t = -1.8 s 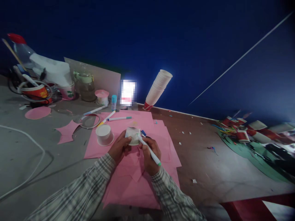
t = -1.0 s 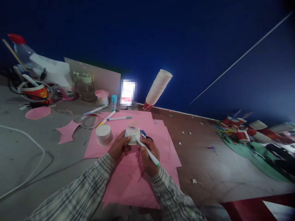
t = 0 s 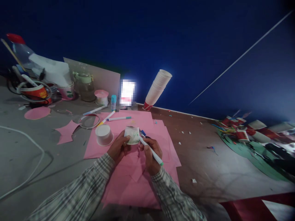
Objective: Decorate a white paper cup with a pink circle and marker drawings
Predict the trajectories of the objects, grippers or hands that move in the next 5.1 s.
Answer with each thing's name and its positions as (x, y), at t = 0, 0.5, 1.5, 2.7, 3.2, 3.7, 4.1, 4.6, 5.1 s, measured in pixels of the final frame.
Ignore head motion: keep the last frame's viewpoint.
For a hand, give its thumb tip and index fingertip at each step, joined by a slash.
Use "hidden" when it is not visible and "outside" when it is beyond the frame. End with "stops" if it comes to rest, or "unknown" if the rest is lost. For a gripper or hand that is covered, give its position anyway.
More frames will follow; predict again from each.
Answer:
white marker with green end: (152, 152) (150, 151) (150, 152) (147, 154) (146, 154) (150, 152) stops
right hand: (145, 145)/(142, 140) (142, 144)/(141, 139) (143, 145)/(140, 141) (139, 148)/(136, 143) (137, 148)/(135, 142) (142, 146)/(140, 141) stops

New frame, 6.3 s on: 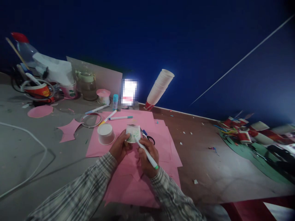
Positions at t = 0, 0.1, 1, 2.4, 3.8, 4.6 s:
white marker with green end: (148, 155) (148, 155) (148, 154) (154, 150) (155, 152) (147, 161)
left hand: (132, 134)/(132, 133) (132, 134)/(132, 133) (132, 133)/(131, 132) (131, 132)/(129, 134) (131, 130)/(131, 135) (121, 124)/(129, 137)
right hand: (140, 148)/(138, 142) (139, 148)/(137, 142) (140, 147)/(138, 142) (148, 143)/(145, 139) (151, 149)/(146, 138) (139, 160)/(133, 146)

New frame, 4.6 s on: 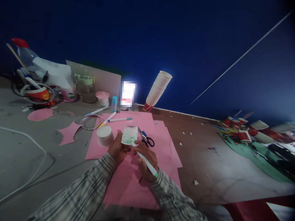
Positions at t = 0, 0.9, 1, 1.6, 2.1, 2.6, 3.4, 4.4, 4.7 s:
white marker with green end: (147, 162) (152, 152) stops
left hand: (121, 126)/(128, 138) (124, 125)/(130, 138) (124, 125)/(130, 138) (126, 125)/(130, 138) stops
right hand: (138, 161)/(132, 148) (145, 146)/(143, 140) (145, 146)/(143, 140) (145, 145)/(143, 139) (144, 146)/(142, 141) (146, 145)/(144, 140) stops

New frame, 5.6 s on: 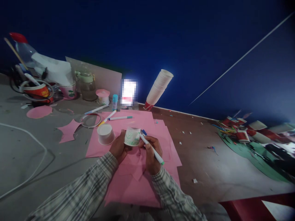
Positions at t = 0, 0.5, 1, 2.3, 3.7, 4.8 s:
right hand: (148, 143)/(144, 138) (146, 142)/(143, 137) (145, 144)/(142, 139) (142, 147)/(140, 140) (142, 145)/(140, 139) (144, 145)/(141, 140)

